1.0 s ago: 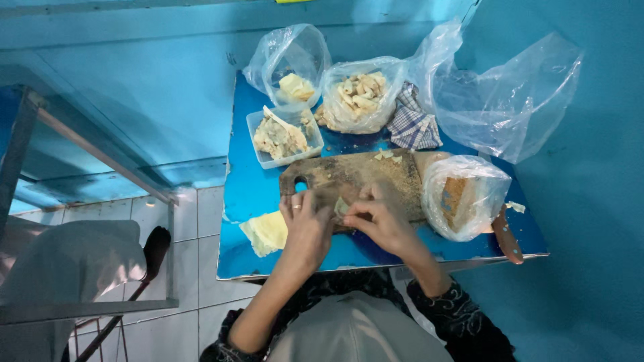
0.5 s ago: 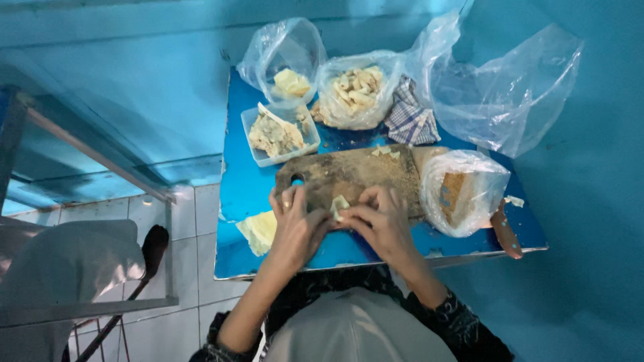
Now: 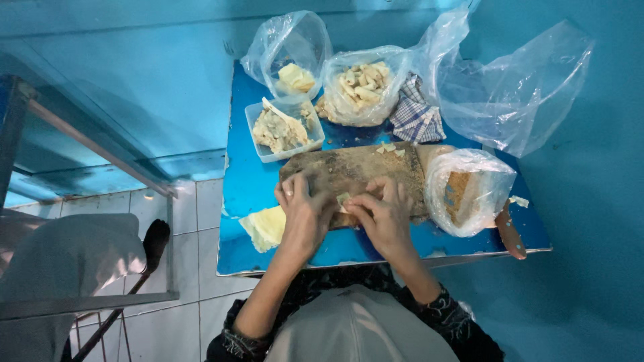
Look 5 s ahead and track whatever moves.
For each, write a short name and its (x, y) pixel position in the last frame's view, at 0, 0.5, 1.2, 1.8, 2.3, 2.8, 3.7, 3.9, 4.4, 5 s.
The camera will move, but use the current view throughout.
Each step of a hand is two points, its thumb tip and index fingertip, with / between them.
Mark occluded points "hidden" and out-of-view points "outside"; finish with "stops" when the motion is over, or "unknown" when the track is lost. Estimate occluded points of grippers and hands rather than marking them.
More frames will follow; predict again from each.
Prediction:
small pale filled dough wrapper roll: (343, 202) (341, 201) (342, 207) (361, 106) (324, 214) (337, 206) (336, 201) (333, 207) (361, 146) (335, 131)
left hand: (333, 209)/(331, 198) (331, 209)/(329, 196) (287, 196)/(269, 185) (269, 210)/(258, 201) (322, 222)/(317, 208) (326, 212)/(320, 200) (315, 190)/(315, 178) (309, 200)/(309, 182) (263, 222)/(254, 213) (274, 207)/(264, 190)
right hand: (347, 210)/(349, 202) (348, 202)/(349, 190) (347, 212)/(344, 198) (365, 110)/(366, 107) (335, 224)/(332, 211) (342, 208)/(349, 200) (341, 196)/(341, 185) (343, 213)/(343, 205) (368, 155)/(367, 141) (344, 129)/(336, 114)

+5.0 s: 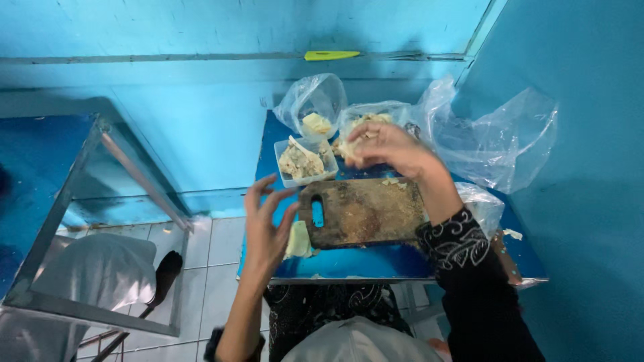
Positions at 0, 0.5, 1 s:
small pale filled dough wrapper roll: (348, 152) (354, 189) (347, 220)
left hand: (297, 206)/(291, 191) (349, 196)/(344, 187) (339, 229)/(337, 215)
right hand: (355, 150)/(350, 140) (363, 194)/(356, 188) (354, 177)/(335, 162)

